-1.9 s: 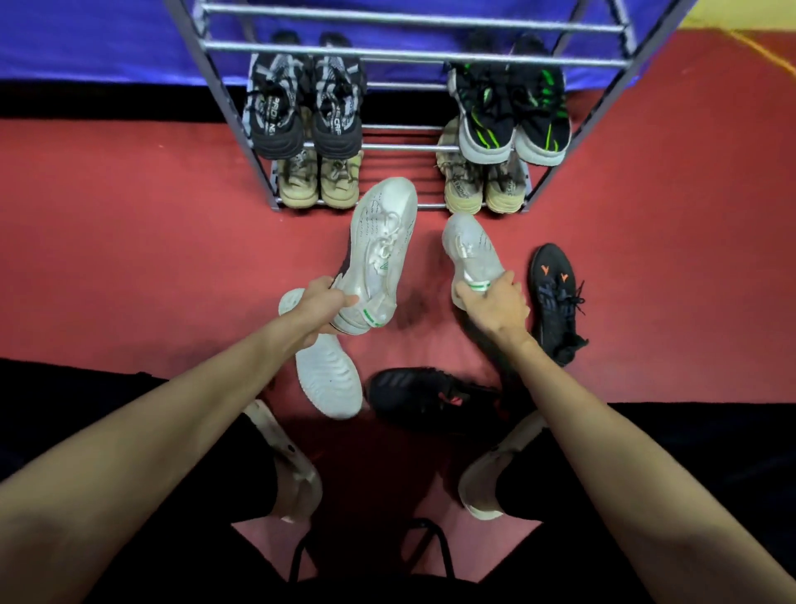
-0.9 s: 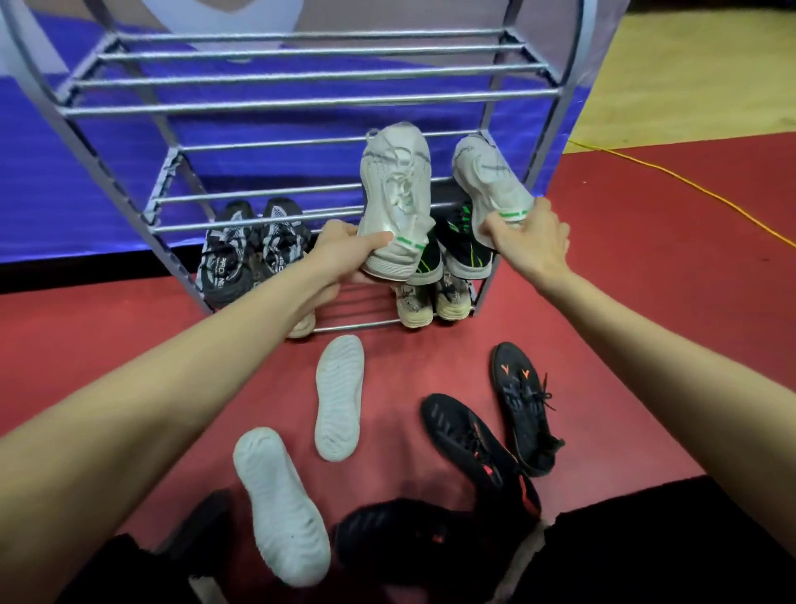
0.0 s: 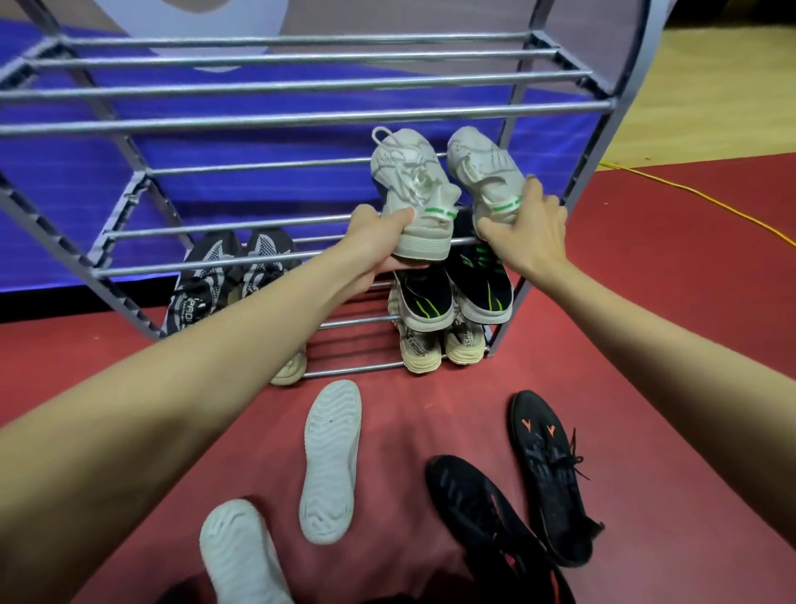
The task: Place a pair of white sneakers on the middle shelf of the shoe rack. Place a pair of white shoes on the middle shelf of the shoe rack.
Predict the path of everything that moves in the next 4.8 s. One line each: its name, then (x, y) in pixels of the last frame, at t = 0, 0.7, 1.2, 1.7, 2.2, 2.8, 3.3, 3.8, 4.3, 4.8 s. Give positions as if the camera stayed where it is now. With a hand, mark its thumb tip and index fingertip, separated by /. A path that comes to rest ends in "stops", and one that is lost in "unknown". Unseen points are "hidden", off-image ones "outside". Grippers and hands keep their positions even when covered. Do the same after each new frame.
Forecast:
white sneaker with green stripes: (414, 196) (432, 188) (430, 185) (432, 201) stops
white sneaker with green stripes: (486, 177) (491, 181) (492, 178) (502, 192) stops
plain white shoe: (244, 557) (244, 557) (244, 557) (244, 557) (244, 557) outside outside (242, 525) (260, 502) (273, 518)
plain white shoe: (330, 461) (330, 461) (330, 461) (330, 461) (330, 461) (335, 449) (350, 438) (393, 460) (389, 464) (386, 472)
left hand: (417, 215)/(404, 227) (424, 205)/(417, 218) (418, 204)/(408, 218) (403, 306)/(397, 288) (257, 502)/(266, 480) (232, 549)/(259, 485) (244, 560)/(231, 520) (209, 522)/(209, 474) (246, 598)/(264, 551) (256, 568)/(242, 542)
right hand: (480, 217)/(521, 195) (499, 226)/(514, 201) (499, 228)/(514, 215) (478, 340)/(495, 292) (377, 544)/(383, 504) (312, 518)/(344, 503) (337, 483)/(363, 469) (432, 571)/(413, 522) (384, 565)/(388, 504) (362, 551)/(391, 517)

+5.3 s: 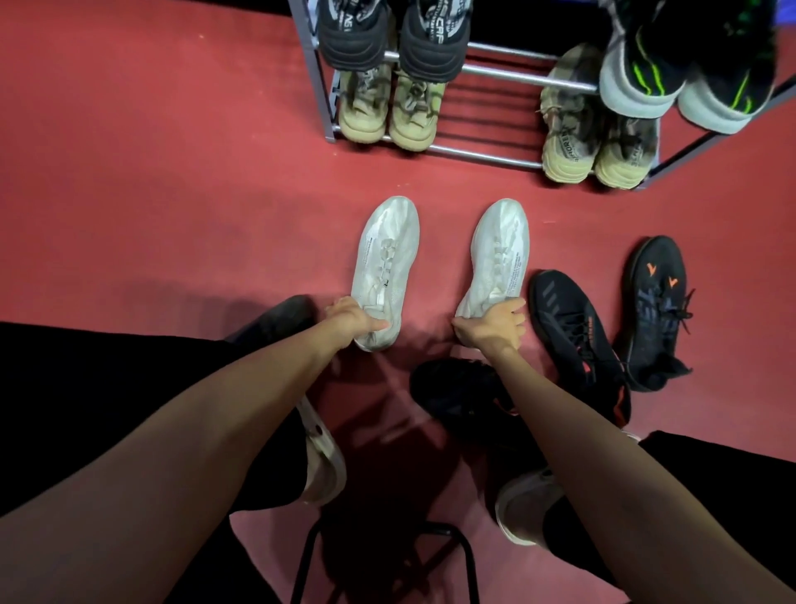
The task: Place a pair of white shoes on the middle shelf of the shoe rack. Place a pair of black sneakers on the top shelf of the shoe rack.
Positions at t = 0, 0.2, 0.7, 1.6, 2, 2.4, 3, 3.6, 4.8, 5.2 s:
plain white shoe: (384, 270) (388, 273) (416, 241) outside outside outside outside hidden outside outside
plain white shoe: (495, 264) (494, 269) (591, 249) outside outside outside outside hidden outside outside
black sneaker with orange marks: (276, 321) (276, 321) (276, 321) (276, 321) (276, 321) (276, 321) (276, 321) (276, 321) (321, 268) (432, 246)
left hand: (393, 321)/(352, 310) (398, 323)/(372, 314) (413, 260)/(390, 266) outside outside outside outside (324, 291)/(304, 266) (337, 241)/(344, 202) (381, 224)/(352, 205)
right hand: (450, 317)/(519, 306) (456, 304)/(504, 311) (536, 294)/(582, 300) outside outside outside outside (426, 301)/(437, 253) (520, 354)/(532, 322) (557, 373)/(571, 348)

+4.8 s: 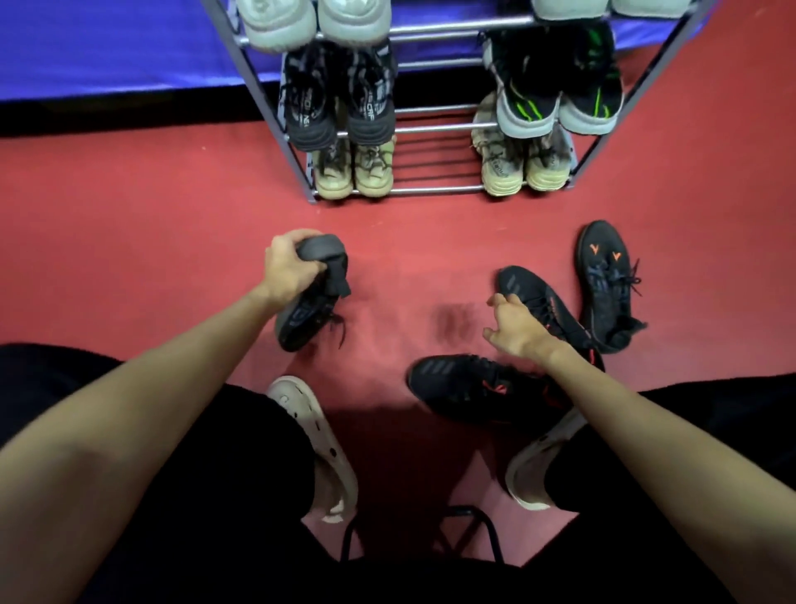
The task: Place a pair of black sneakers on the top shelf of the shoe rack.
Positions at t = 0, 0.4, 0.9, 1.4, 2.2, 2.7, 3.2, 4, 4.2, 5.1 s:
black sneaker with orange marks: (313, 293) (393, 259) (413, 290) (412, 289) (424, 284) (414, 293) (421, 296) (433, 155) (445, 69) outside
black sneaker with orange marks: (607, 284) (607, 284) (607, 284) (606, 266) (528, 249) (493, 269) (492, 263) (624, 150) (648, 37) outside
left hand: (322, 270)/(323, 242) (351, 250)/(328, 241) (380, 333)/(379, 330) (453, 311)/(452, 297) (397, 291)/(381, 277) (396, 309)/(366, 309) (412, 308)/(398, 304) (392, 189)/(402, 183) (389, 114)/(409, 117) outside
right hand: (485, 332)/(492, 306) (519, 342)/(529, 321) (504, 327)/(509, 314) (586, 317)/(614, 297) (512, 299)/(564, 267) (482, 316)/(533, 283) (483, 314)/(537, 276) (588, 219)/(671, 160) (611, 143)/(687, 80) outside

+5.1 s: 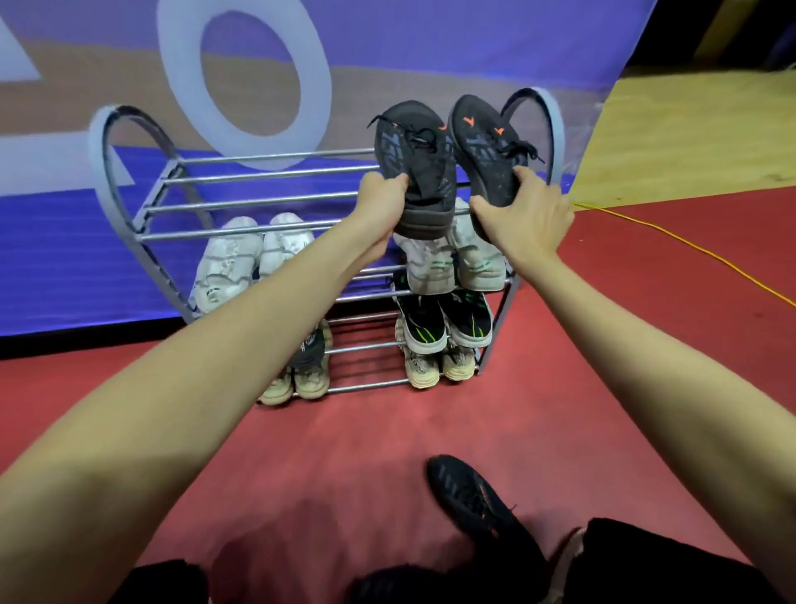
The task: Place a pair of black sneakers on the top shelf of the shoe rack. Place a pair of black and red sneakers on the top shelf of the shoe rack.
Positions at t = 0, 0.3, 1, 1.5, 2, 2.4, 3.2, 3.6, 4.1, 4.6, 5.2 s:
black sneaker with orange marks: (417, 168) (428, 159) (436, 167) stops
black sneaker with orange marks: (488, 152) (486, 155) (491, 161) (499, 166) stops
black and red sneaker: (404, 585) (404, 585) (404, 585) (404, 585) (404, 585) outside (424, 487) (421, 491) (405, 486) (355, 460) (273, 393)
black and red sneaker: (483, 517) (483, 517) (483, 517) (483, 517) (483, 517) (483, 517) (483, 517) (478, 505) (471, 502) (460, 465) (412, 385)
left hand: (405, 183)/(414, 189) (417, 171)/(424, 177) (429, 167)/(426, 179) (407, 263)/(413, 256) (388, 503)/(399, 495) (386, 573)/(396, 563) (419, 529)/(418, 529) (418, 518)/(412, 525) (404, 508)/(400, 520) (344, 480)/(348, 506) (227, 419)/(254, 442)
right hand: (479, 197)/(507, 189) (479, 185)/(503, 194) (500, 178)/(514, 169) (482, 294)/(492, 262) (460, 528)/(464, 497) (443, 592)/(438, 569) (452, 499)/(448, 512) (484, 549)/(504, 505) (474, 561)/(493, 504) (453, 500)/(476, 456) (416, 430)/(448, 367)

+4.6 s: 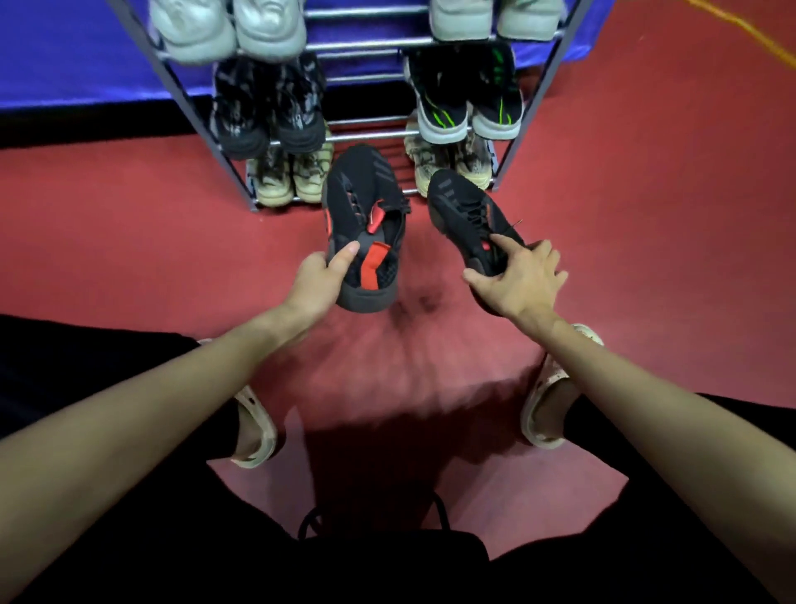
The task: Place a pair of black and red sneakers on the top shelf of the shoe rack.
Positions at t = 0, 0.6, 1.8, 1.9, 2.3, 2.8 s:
black and red sneaker: (366, 228) (190, 40) outside outside outside outside
black and red sneaker: (478, 233) (459, 29) outside outside outside outside
left hand: (354, 243)/(359, 270) (211, 87)/(252, 149) outside outside outside outside
right hand: (465, 270)/(493, 235) (451, 117)/(497, 43) outside outside outside outside

